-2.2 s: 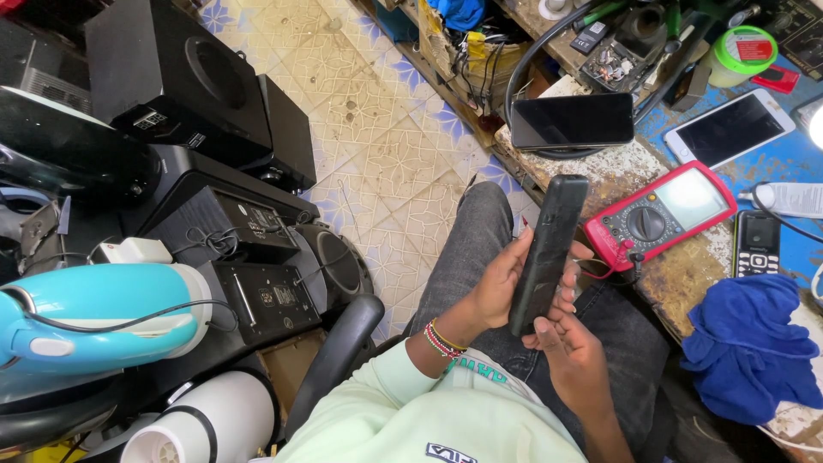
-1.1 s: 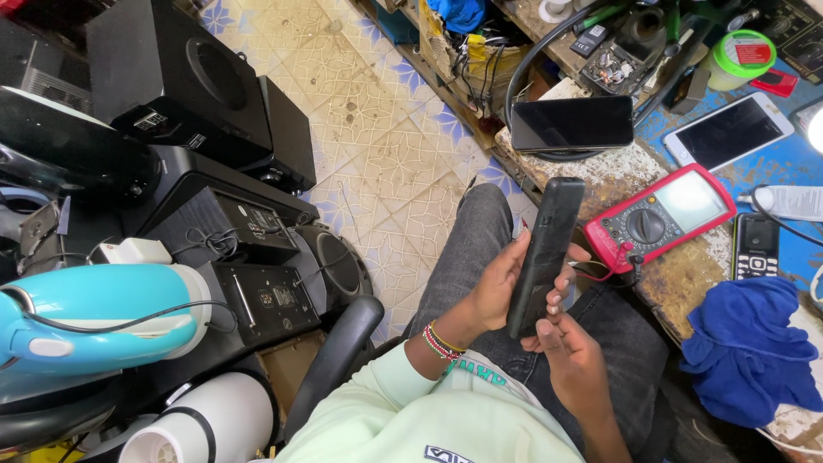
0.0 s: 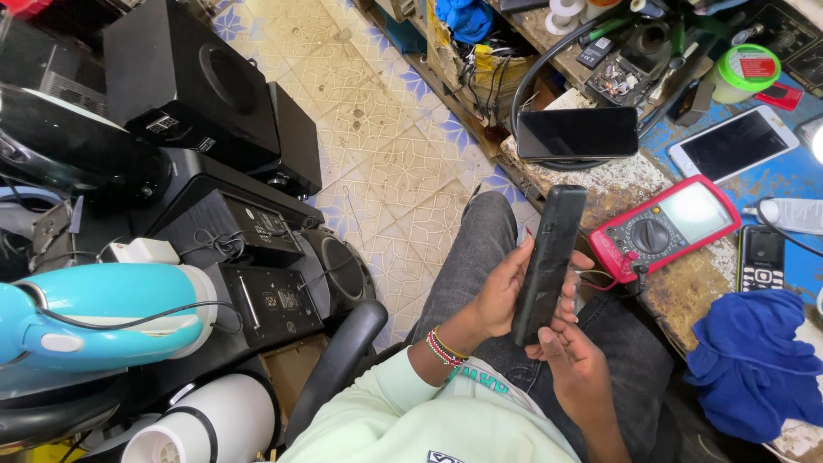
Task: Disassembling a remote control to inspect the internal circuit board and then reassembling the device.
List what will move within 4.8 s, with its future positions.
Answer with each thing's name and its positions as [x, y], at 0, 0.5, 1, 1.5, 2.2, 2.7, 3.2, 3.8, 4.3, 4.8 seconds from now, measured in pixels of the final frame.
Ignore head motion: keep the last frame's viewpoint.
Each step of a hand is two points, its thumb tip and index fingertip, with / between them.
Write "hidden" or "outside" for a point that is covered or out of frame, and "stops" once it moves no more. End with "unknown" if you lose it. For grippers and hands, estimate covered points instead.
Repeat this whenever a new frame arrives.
black remote control: [549, 265] [549, 266] [551, 265] [552, 266] [548, 265] [548, 265] [546, 263] [546, 263] [543, 260] [530, 254]
left hand: [531, 236]/[590, 262] [532, 236]/[592, 263] [534, 236]/[594, 264] [533, 235]/[594, 265] [530, 234]/[590, 263] [528, 233]/[590, 261] [528, 233]/[589, 260] [528, 233]/[589, 259] [522, 228]/[585, 253] [499, 226]/[567, 236]
right hand: [544, 333]/[537, 321] [545, 332]/[533, 332] [547, 331]/[536, 322] [546, 332]/[538, 319] [549, 331]/[537, 323] [547, 331]/[537, 323] [548, 331]/[538, 322] [555, 327]/[538, 327] [553, 330]/[545, 317] [529, 336]/[563, 296]

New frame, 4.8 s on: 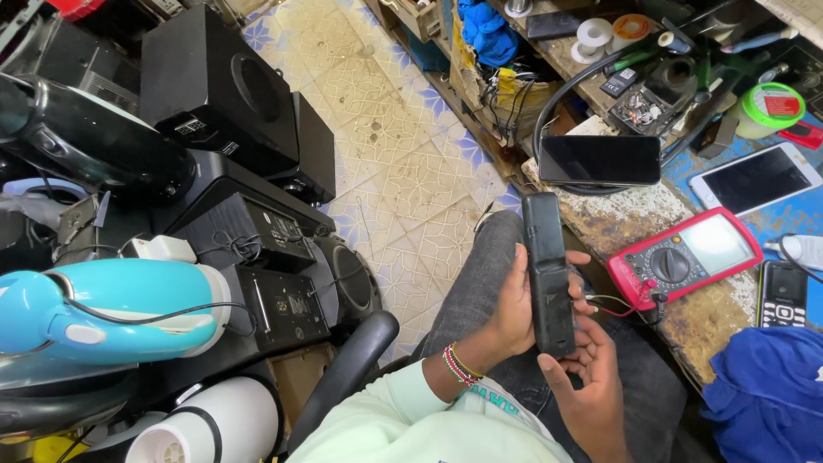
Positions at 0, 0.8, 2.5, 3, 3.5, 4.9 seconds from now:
black remote control: [549, 275] [534, 217] hidden hidden hidden hidden
left hand: [519, 245]/[587, 259] [477, 225]/[537, 230] [500, 226]/[525, 241] [500, 224]/[523, 238] [502, 232]/[520, 243] [599, 310]/[626, 329]
right hand: [544, 357]/[580, 319] [556, 277]/[579, 242] unknown

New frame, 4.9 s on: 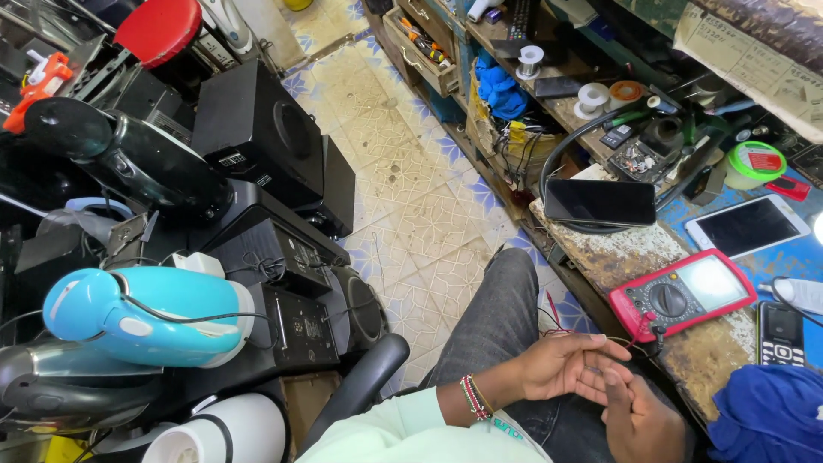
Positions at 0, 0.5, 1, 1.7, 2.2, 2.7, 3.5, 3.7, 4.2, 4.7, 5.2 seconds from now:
left hand: [601, 338]/[627, 358] [621, 367]/[639, 375] [617, 364]/[627, 366] [613, 363]/[623, 362] [608, 360]/[613, 364] [599, 361]/[610, 367] [603, 361]/[616, 368] [599, 368]/[617, 372] [598, 379]/[611, 373] [604, 383]/[611, 372] [582, 366]/[615, 364]
right hand: [614, 377]/[607, 376] [659, 370]/[648, 359] [639, 377]/[638, 362] [647, 377]/[644, 365] [634, 379]/[630, 363] [617, 373]/[611, 364] [615, 379]/[606, 364] [609, 381]/[603, 364] [594, 376]/[586, 363] [592, 379]/[586, 365] [534, 403]/[527, 372]

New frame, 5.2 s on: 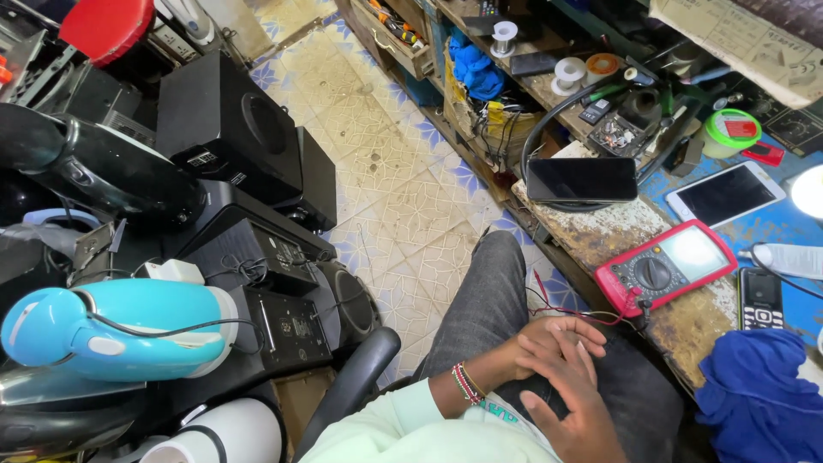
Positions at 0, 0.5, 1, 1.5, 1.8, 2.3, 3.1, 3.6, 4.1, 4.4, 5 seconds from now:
red multimeter: [666, 268] [666, 268] [666, 268] [666, 268] [666, 268] [666, 268] [666, 268] [669, 271] [638, 270] [636, 275] [628, 269]
blue cloth: [763, 396] [763, 396] [763, 396] [738, 336] [736, 330] [734, 329] [732, 333] [743, 365] [776, 376] [680, 270] [662, 268]
left hand: [570, 344]/[602, 341] [574, 332]/[589, 334] [567, 241]/[573, 232] [670, 321]/[684, 258] [670, 314]/[683, 256] [671, 315]/[683, 257] [669, 314]/[685, 261] [647, 326]/[646, 258] [608, 309]/[607, 243] [616, 307]/[607, 230] [622, 308]/[608, 230]
right hand: [524, 387]/[516, 356] [675, 362]/[705, 342] [722, 329]/[739, 324] [737, 324]/[740, 323] [738, 322]/[735, 324] [738, 320]/[736, 322] [742, 321]/[741, 325] [706, 370]/[776, 357] [781, 358]/[741, 332] [635, 261]/[657, 228] [653, 235]/[665, 207]

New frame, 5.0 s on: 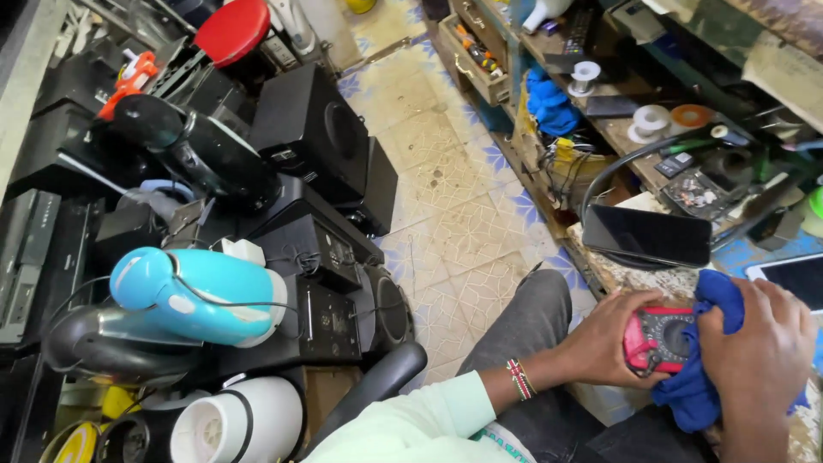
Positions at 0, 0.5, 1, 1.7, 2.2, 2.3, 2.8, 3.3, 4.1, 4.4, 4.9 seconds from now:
red multimeter: [682, 340] [699, 343] [665, 338] [668, 337] [690, 338] [690, 340] [717, 346] [695, 345] [676, 347] stops
blue cloth: [705, 350] [709, 337] [740, 336] [739, 337] [726, 343] [722, 347] [665, 355] [717, 355] [711, 354] [705, 348] [720, 350]
left hand: [665, 381]/[664, 294] [659, 380]/[660, 294] [659, 380]/[643, 279] [661, 381]/[653, 288] [663, 377]/[652, 289] [663, 376]/[653, 289] [650, 386]/[643, 288] [658, 386]/[657, 296] [654, 387]/[655, 293] [655, 386]/[658, 298] [653, 385]/[665, 302]
right hand: [719, 308]/[738, 280] [694, 349]/[704, 318] [693, 333]/[657, 313] [700, 337]/[675, 309] [736, 333]/[758, 299] [734, 334]/[744, 301] [662, 357]/[641, 322] [762, 357]/[745, 312] [741, 350]/[714, 318] [726, 356]/[714, 320] [734, 360]/[729, 325]

